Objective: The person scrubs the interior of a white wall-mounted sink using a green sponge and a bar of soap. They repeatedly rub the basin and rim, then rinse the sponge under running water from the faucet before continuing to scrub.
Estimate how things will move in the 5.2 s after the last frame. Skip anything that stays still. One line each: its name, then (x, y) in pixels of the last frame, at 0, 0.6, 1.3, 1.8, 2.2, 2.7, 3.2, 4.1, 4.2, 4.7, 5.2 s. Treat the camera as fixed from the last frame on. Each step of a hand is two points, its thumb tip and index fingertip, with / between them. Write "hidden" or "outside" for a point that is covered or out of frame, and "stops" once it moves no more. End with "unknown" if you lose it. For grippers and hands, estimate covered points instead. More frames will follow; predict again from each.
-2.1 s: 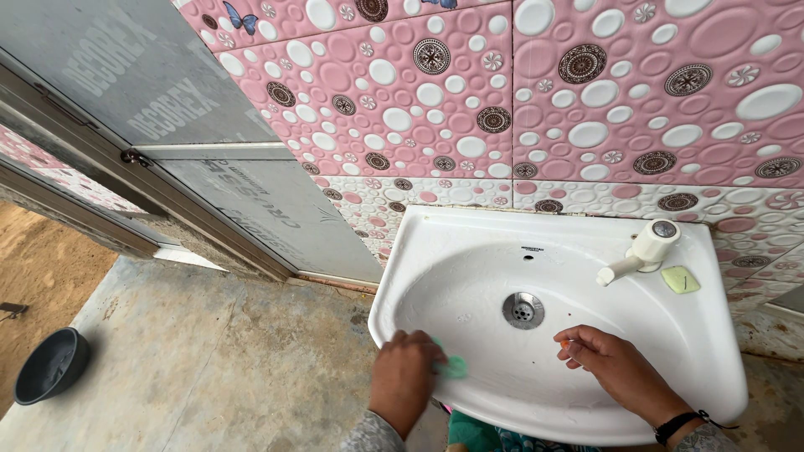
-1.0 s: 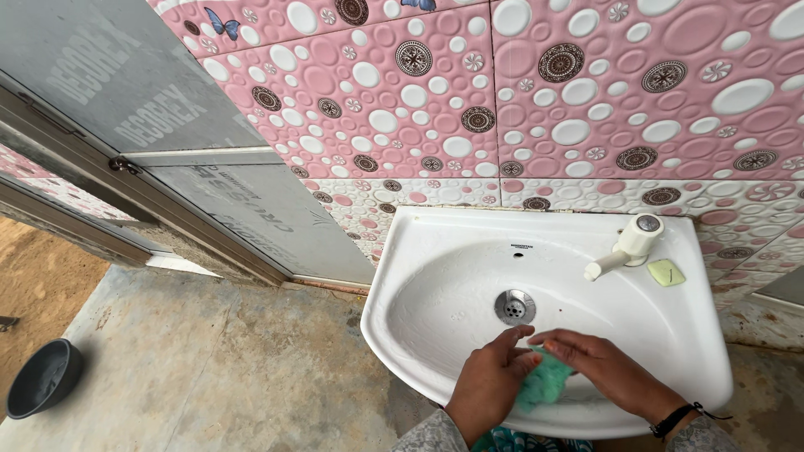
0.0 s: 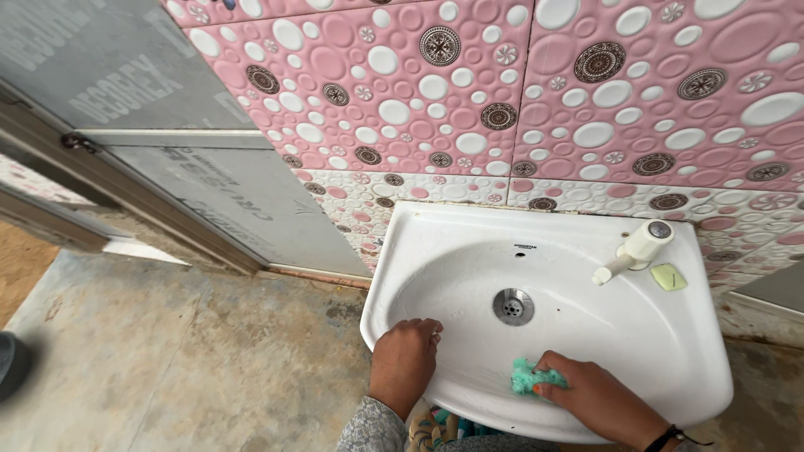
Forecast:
green scrubbing sponge: (534, 378) (545, 395) (596, 398) (549, 391) (462, 364) (474, 374) (515, 387) (659, 413) (598, 418) (561, 400) (531, 380)
left hand: (435, 336)/(437, 331) (447, 333)/(444, 336) (433, 321)/(431, 324) (430, 320)/(430, 321) stops
right hand: (536, 389)/(540, 381) (544, 409)/(568, 387) (602, 406)/(599, 399) (560, 394)/(558, 391) (473, 381)/(466, 355) (492, 392)/(481, 367) (530, 401)/(517, 377) (664, 445)/(652, 406) (614, 449)/(604, 407) (576, 414)/(573, 396) (536, 390)/(536, 372)

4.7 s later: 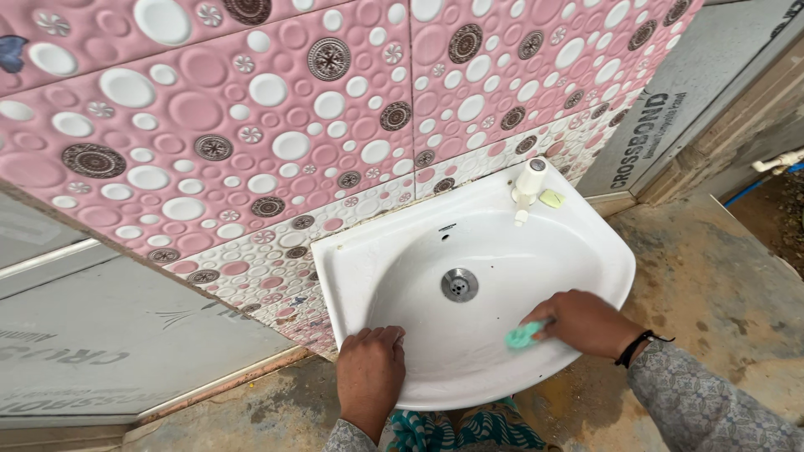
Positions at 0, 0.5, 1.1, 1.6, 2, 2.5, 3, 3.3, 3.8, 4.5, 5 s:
green scrubbing sponge: (525, 334) (492, 337) (488, 327) (502, 311) (510, 297) (467, 315) (450, 318) (496, 274) (482, 305) (517, 326) (501, 345)
left hand: (397, 341)/(399, 335) (400, 342)/(399, 339) (402, 343)/(403, 342) (402, 340)/(403, 340) (400, 348)/(400, 346) (401, 346)/(400, 346) (402, 350)/(401, 351) (405, 350)/(404, 351) (414, 354)/(407, 358) (419, 352)/(411, 356) (410, 343)/(412, 338)
right hand: (541, 336)/(530, 325) (502, 341)/(491, 329) (497, 333)/(489, 319) (510, 318)/(508, 302) (514, 301)/(519, 290) (478, 319)/(475, 303) (460, 324)/(458, 310) (504, 281)/(504, 270) (490, 303)/(492, 296) (518, 334)/(514, 321) (506, 352)/(503, 342)

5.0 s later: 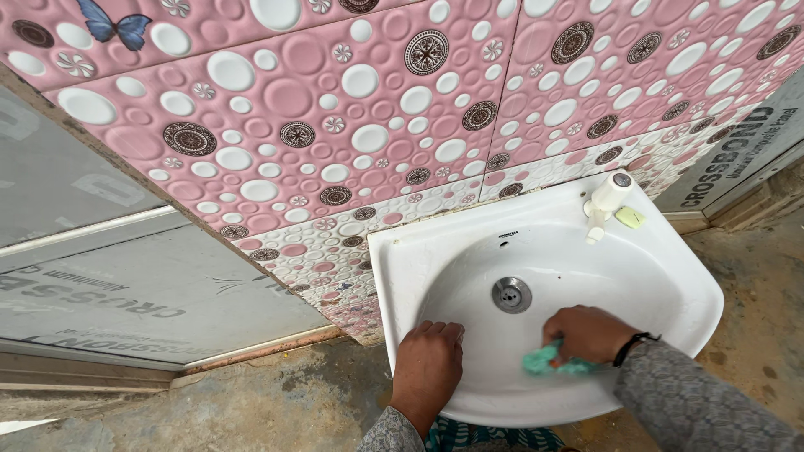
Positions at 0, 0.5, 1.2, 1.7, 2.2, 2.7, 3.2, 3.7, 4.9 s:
green scrubbing sponge: (550, 360) (464, 376) (476, 378) (428, 288) (427, 244) (399, 252) (460, 236) (501, 226) (564, 213)
left hand: (456, 343)/(458, 339) (432, 325)/(436, 312) (443, 337)/(448, 327) (428, 311)/(429, 271) (448, 266)/(435, 239) (391, 271)/(392, 254) (457, 250)/(461, 234) (494, 239)/(497, 229) (556, 221)/(556, 213)
right hand: (555, 368)/(552, 356) (469, 388)/(466, 374) (478, 374)/(468, 363) (502, 321)/(483, 319) (528, 313)/(513, 313) (566, 294)/(548, 296) (589, 264)/(564, 269) (598, 258)/(565, 263) (599, 259)/(573, 266)

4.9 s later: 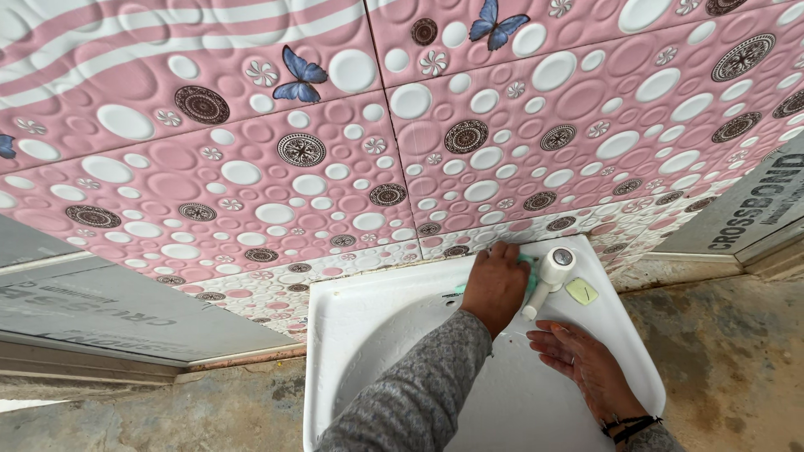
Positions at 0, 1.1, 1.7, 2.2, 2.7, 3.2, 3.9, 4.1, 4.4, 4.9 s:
green scrubbing sponge: (528, 272) (525, 288) (529, 282) (529, 275) (476, 259) (453, 266) (451, 267) (495, 250) (500, 264) (523, 267)
left hand: (518, 280)/(520, 271) (513, 284)/(516, 281) (517, 273)/(522, 268) (515, 275)/(526, 264) (459, 270)/(474, 250) (443, 276)/(451, 259) (442, 276)/(448, 260) (491, 268)/(496, 254) (490, 275)/(504, 261) (514, 287)/(525, 274)
right hand: (563, 326)/(540, 326) (554, 326)/(535, 332) (552, 325)/(533, 333) (551, 329)/(532, 327) (553, 330)/(536, 326) (554, 333)/(538, 331) (551, 330)/(539, 315) (551, 330)/(544, 304) (537, 336)/(543, 293) (529, 338)/(545, 285)

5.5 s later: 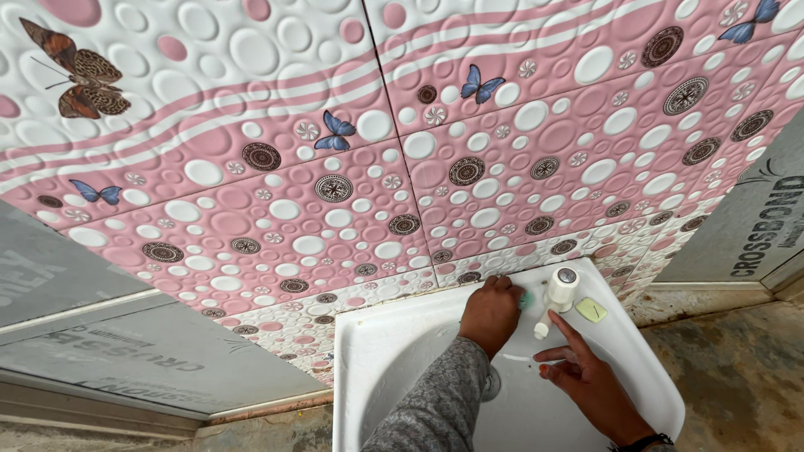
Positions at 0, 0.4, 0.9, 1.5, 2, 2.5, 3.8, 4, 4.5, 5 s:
green scrubbing sponge: (524, 299) (475, 285) (433, 297) (454, 290) (445, 320) (387, 336) (353, 315) (351, 361) (350, 372) (352, 326)
left hand: (508, 308)/(513, 301) (473, 304)/(476, 294) (424, 314)/(431, 300) (456, 300)/(458, 296) (462, 301)/(462, 293) (401, 319)/(401, 305) (345, 325)/(349, 304) (348, 355)/(347, 343) (347, 356)/(349, 345) (357, 340)/(355, 333)
right hand: (540, 367)/(552, 316) (545, 369)/(552, 316) (549, 365)/(553, 317) (551, 359)/(559, 314) (556, 355)/(561, 311) (557, 353)/(562, 309) (560, 348)/(565, 302) stops

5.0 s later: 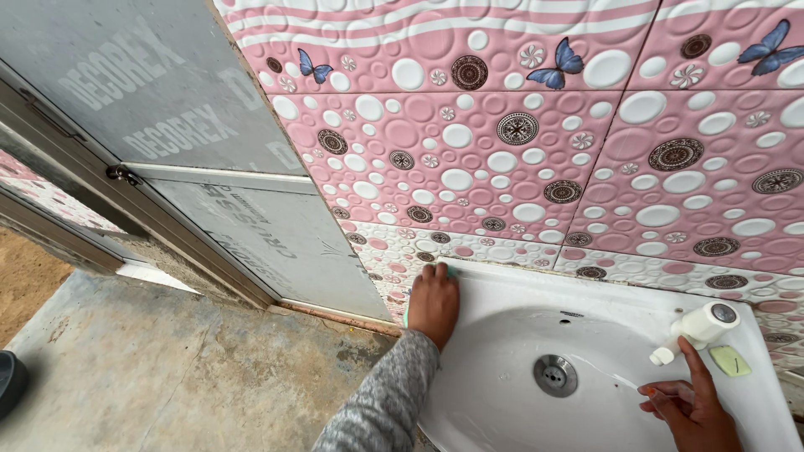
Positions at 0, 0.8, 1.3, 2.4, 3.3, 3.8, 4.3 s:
green scrubbing sponge: (446, 275) (440, 375) (464, 428) (482, 424) outside outside outside
left hand: (446, 289)/(445, 282) (428, 390)/(437, 381) (452, 435)/(461, 419) (468, 432)/(487, 439) outside outside outside
right hand: (654, 389)/(684, 345) (655, 397)/(686, 352) (650, 395)/(682, 348) (653, 403)/(677, 350) (653, 405)/(676, 351) (654, 405)/(673, 352) (665, 402)/(677, 360)

